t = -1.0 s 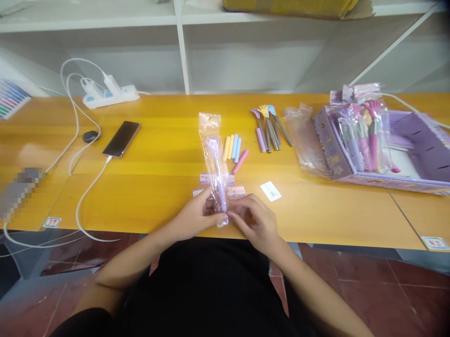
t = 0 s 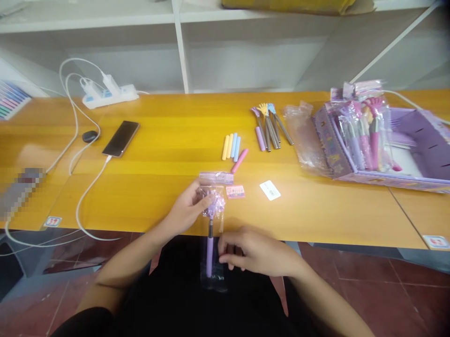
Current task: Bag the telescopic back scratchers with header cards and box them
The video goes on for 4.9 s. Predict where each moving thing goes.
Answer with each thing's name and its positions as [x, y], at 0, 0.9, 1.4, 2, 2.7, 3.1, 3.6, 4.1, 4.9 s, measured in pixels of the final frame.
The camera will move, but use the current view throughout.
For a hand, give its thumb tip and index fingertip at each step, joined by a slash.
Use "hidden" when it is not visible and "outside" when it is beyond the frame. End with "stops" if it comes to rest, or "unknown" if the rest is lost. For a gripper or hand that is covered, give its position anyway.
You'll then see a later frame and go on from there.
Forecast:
purple back scratcher in clear bag: [212, 232] [207, 232] [205, 232] [206, 233] [205, 231] [206, 231] [206, 228] [205, 224] [203, 224]
pink header card: [236, 192] [235, 195] [237, 200] [237, 202] [224, 226] [212, 183] [211, 175] stops
left hand: [216, 195]/[215, 188] [209, 189]/[210, 204] [211, 190]/[214, 202] [212, 192]/[214, 200] [205, 190]/[212, 200] [204, 190]/[215, 192] [208, 190]/[219, 182] [205, 186]/[214, 178] [204, 187]/[212, 180]
right hand: [222, 262]/[225, 266] [233, 201]/[238, 190] [236, 206]/[242, 200] [240, 206]/[240, 195] [235, 228]/[227, 227] [223, 187]/[224, 179] [223, 174]/[217, 173] [221, 173]/[217, 175] [218, 174]/[223, 172]

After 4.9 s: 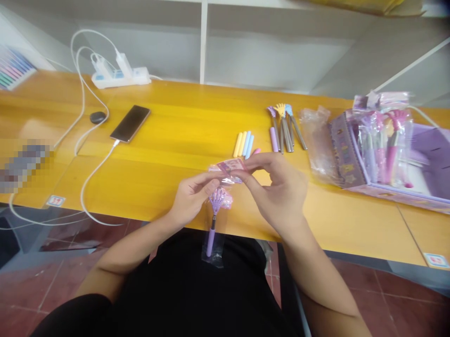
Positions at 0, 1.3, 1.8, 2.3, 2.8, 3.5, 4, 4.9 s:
pink header card: [230, 168] [221, 177] [219, 177] [224, 178] [221, 179] [220, 178] [222, 180] [230, 179]
left hand: [219, 181]/[225, 175] [221, 183]/[229, 180] [219, 182]/[223, 174] [221, 192]/[224, 170] [223, 191]/[211, 158] [214, 180]/[218, 177] [221, 185]/[215, 175] [229, 196]/[224, 188]
right hand: [236, 170]/[243, 168] [231, 185]/[226, 180] [236, 188]/[223, 182] [236, 188]/[225, 170] [237, 180]/[231, 166] [228, 196]/[222, 189] [223, 183]/[230, 191] [230, 183]/[238, 186]

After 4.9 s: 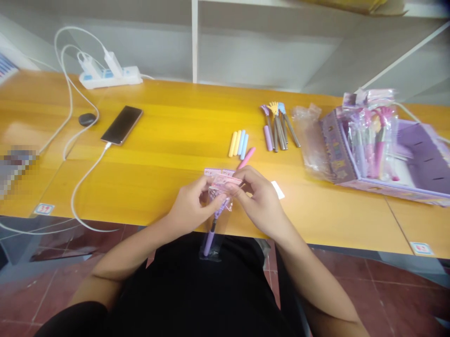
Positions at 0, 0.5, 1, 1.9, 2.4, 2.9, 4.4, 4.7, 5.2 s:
purple back scratcher in clear bag: [216, 218] [266, 184] [366, 137] [376, 137] [376, 137] hidden hidden hidden hidden
pink header card: [226, 180] [277, 142] [369, 98] [375, 94] [375, 94] hidden hidden hidden hidden
yellow handle grip: [233, 143] [233, 143] [233, 143] [233, 143] [227, 144] [223, 129] [226, 137] [222, 133] [225, 138]
yellow-claw telescopic back scratcher: [278, 124] [278, 124] [278, 124] [278, 124] [283, 122] [287, 86] [328, 96] [315, 103] [302, 111]
left hand: [225, 196]/[221, 189] [202, 180]/[214, 174] [212, 186]/[224, 185] [230, 146]/[233, 143] [221, 150]/[224, 142] [219, 137]/[223, 130] [221, 141]/[221, 143] [220, 138]/[219, 141] [222, 142]/[223, 145]
right hand: [226, 184]/[234, 187] [258, 213]/[258, 201] [367, 143]/[369, 147] [279, 134]/[279, 132] [281, 138]/[281, 135] [283, 108]/[280, 117] [290, 113]/[279, 119] [283, 115]/[273, 122] [281, 118]/[269, 124]

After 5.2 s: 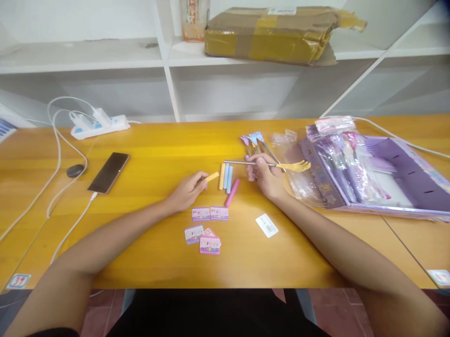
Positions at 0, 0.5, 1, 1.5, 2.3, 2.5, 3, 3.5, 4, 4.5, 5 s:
yellow handle grip: [209, 179] [209, 181] [209, 183] [206, 176] [171, 131] [163, 130] [170, 135] [171, 137] [192, 152] [192, 155] [203, 147]
yellow-claw telescopic back scratcher: [267, 165] [257, 168] [257, 171] [253, 165] [229, 125] [217, 127] [227, 132] [230, 134] [234, 148] [229, 153] [230, 144]
left hand: [207, 182]/[209, 183] [210, 182]/[212, 184] [211, 184]/[214, 183] [208, 175]/[212, 176] [180, 131]/[177, 139] [170, 131]/[168, 139] [183, 136]/[178, 137] [189, 139]/[182, 140] [203, 154]/[204, 147] [197, 153]/[201, 146] [213, 161]/[210, 147]
right hand: [257, 158]/[249, 161] [254, 161]/[246, 172] [253, 162]/[243, 175] [248, 153]/[236, 170] [271, 119]/[240, 122] [253, 137]/[262, 102] [269, 132]/[257, 131] [274, 134]/[265, 134] [257, 146]/[250, 146] [253, 151]/[242, 153] [254, 147]/[244, 141]

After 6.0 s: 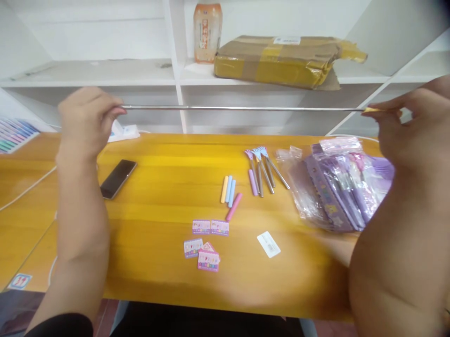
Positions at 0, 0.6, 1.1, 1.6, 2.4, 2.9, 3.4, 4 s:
yellow handle grip: hidden [124, 117] [176, 141] [202, 163] [156, 130] [131, 125] [137, 129] [197, 160]
yellow-claw telescopic back scratcher: [250, 109] [260, 113] [244, 133] [220, 164] [231, 128] [243, 122] [247, 127] [222, 161]
left hand: [122, 107]/[122, 107] [132, 111]/[119, 123] [179, 141]/[171, 150] [190, 161]/[189, 168] [146, 133]/[150, 135] [128, 123]/[130, 132] [136, 128]/[136, 137] [183, 162]/[184, 166]

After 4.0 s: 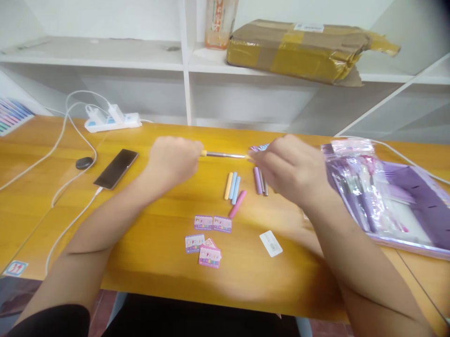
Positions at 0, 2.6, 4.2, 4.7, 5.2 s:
yellow handle grip: [202, 153] [213, 155] [202, 159] [215, 167] [231, 176]
yellow-claw telescopic back scratcher: [231, 155] [244, 151] [217, 156] [246, 162] [246, 156]
empty clear plastic bag: hidden hidden [311, 181] [249, 123] [246, 128]
left hand: [188, 154]/[188, 159] [195, 159]/[196, 161] [198, 162]/[198, 162] [247, 191]/[248, 182] [251, 191]/[243, 182]
right hand: [256, 157]/[254, 162] [268, 151]/[267, 158] unknown

